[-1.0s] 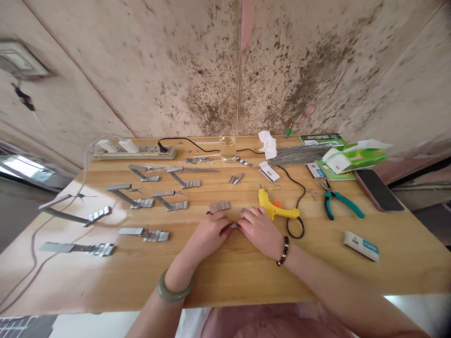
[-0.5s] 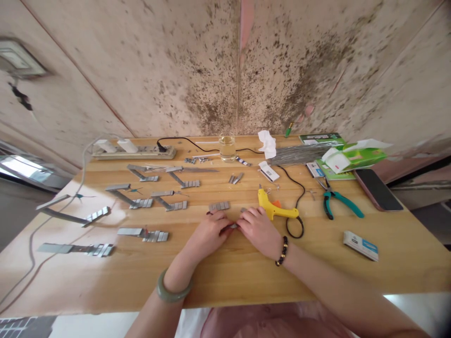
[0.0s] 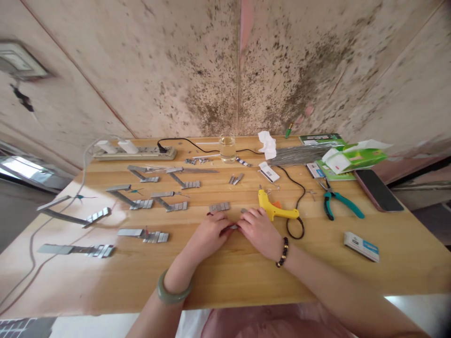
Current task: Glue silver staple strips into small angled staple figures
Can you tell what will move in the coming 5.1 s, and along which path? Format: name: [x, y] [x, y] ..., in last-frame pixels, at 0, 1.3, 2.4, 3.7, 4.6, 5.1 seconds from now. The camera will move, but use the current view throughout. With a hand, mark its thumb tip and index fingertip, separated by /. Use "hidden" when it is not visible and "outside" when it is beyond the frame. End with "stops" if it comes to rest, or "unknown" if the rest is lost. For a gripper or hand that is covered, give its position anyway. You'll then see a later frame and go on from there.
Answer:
yellow hot glue gun: [271, 207] [271, 207] [263, 201] [249, 225] stops
long silver staple strip: [229, 227] [228, 226] [212, 221] [218, 210] stops
left hand: [230, 228]/[233, 229] [228, 227]/[234, 226] [217, 211]/[216, 202] [216, 211]/[223, 204] stops
right hand: [239, 227]/[238, 227] [237, 228]/[235, 224] [276, 212]/[266, 201] [246, 232]/[255, 235] stops

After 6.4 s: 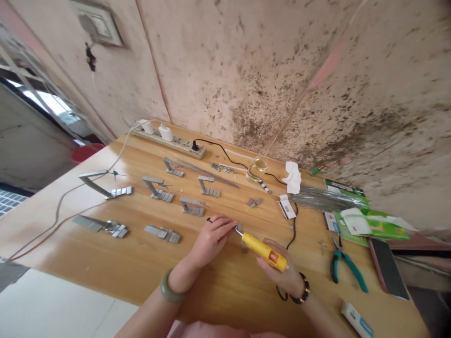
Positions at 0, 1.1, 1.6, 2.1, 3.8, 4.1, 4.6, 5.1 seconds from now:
yellow hot glue gun: [263, 251] [263, 249] [263, 248] hidden [272, 255] [280, 260] [288, 261] [291, 263]
long silver staple strip: [235, 228] [233, 229] [233, 228] [234, 228] [235, 230] [237, 230] [234, 244] [236, 245]
left hand: [231, 229]/[240, 223] [231, 230]/[239, 224] [231, 228]/[236, 224] [233, 229]/[237, 226] [232, 229]/[237, 226] [234, 232]/[238, 229] [235, 241]/[237, 241] [232, 246]/[235, 247]

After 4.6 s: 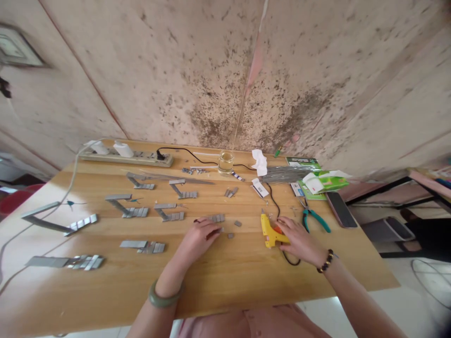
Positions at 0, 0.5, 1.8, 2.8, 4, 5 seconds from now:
left hand: [219, 231]/[222, 230] [219, 237]/[221, 237] [221, 236]/[222, 237] [221, 235]/[222, 239] [221, 237]/[221, 239] [206, 220]/[210, 215]
right hand: [281, 243]/[273, 224] [235, 240]/[232, 233] [230, 237]/[228, 235] [229, 237]/[227, 235] [230, 239]/[228, 233] [295, 282]/[288, 277]

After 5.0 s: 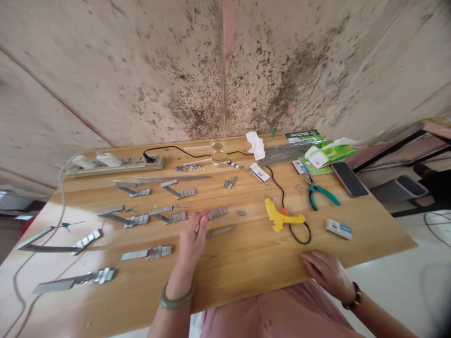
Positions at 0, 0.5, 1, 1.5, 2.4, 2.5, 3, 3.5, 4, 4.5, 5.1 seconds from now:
long silver staple strip: [221, 231] [221, 231] [221, 231] [221, 231] [221, 231] [221, 231] [224, 230] [224, 231] [229, 226] stops
left hand: [205, 218]/[210, 211] [195, 218]/[204, 211] [209, 221]/[216, 215] [211, 222]/[213, 212] [218, 217]/[221, 209] [219, 221]/[223, 213] [218, 234]/[218, 229] [218, 233]/[219, 229] [222, 231]/[220, 225] [220, 232]/[221, 227] [219, 233]/[222, 229]
right hand: [306, 261]/[299, 256] [308, 259]/[302, 254] [312, 258]/[303, 252] [313, 257]/[303, 248] [313, 257]/[304, 250] [313, 257]/[305, 250] [312, 256]/[306, 251] [246, 243]/[240, 230] [237, 239]/[237, 228] [239, 241]/[236, 228] [239, 242]/[235, 229]

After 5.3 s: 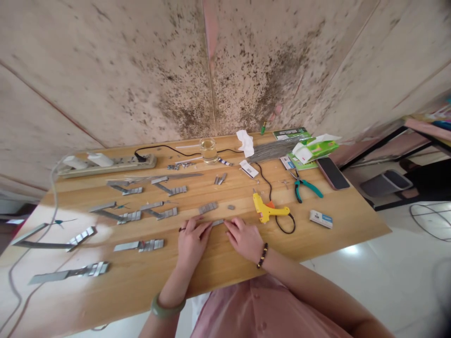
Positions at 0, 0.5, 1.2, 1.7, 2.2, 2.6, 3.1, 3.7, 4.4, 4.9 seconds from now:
long silver staple strip: [217, 223] [211, 220] [189, 218] [189, 214] [192, 204] stops
left hand: [209, 226]/[211, 222] [206, 224]/[208, 221] [193, 224]/[192, 220] [192, 218]/[193, 213] [194, 207]/[194, 204] [195, 207]/[194, 203] [196, 207]/[195, 204] [197, 209]/[195, 205] stops
right hand: [228, 234]/[224, 222] [228, 233]/[227, 221] [228, 233]/[226, 221] [229, 232]/[227, 221] [229, 231]/[227, 222] [229, 231]/[228, 222] [229, 231]/[227, 222] [229, 231]/[227, 222] [228, 230]/[227, 220] [216, 225]/[217, 225]

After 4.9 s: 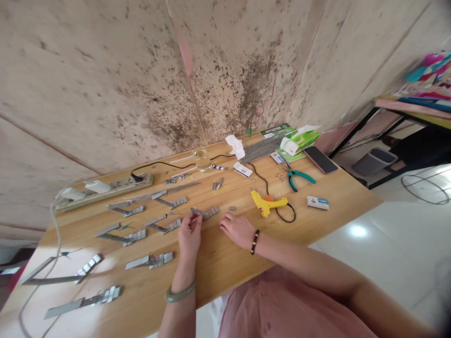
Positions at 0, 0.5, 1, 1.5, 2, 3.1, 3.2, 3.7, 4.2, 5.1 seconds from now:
long silver staple strip: [197, 212] [197, 212] [197, 212] [195, 212] [196, 212] [230, 226] [231, 226] [232, 227] [228, 223] [228, 226]
left hand: [201, 216]/[200, 213] [201, 216]/[200, 213] [201, 216]/[200, 213] [199, 217]/[198, 212] [201, 218]/[200, 213] [225, 229]/[228, 230] [225, 229]/[229, 229] [226, 229]/[227, 230] [223, 226]/[225, 225] [218, 227]/[219, 229]
right hand: [220, 227]/[222, 228] [248, 254]/[249, 256] [279, 236]/[281, 241] [288, 227]/[288, 227] [271, 242]/[276, 249] [255, 235]/[248, 230] [249, 233]/[243, 225] [245, 232]/[240, 226] [249, 231]/[242, 228] [242, 226]/[236, 218]

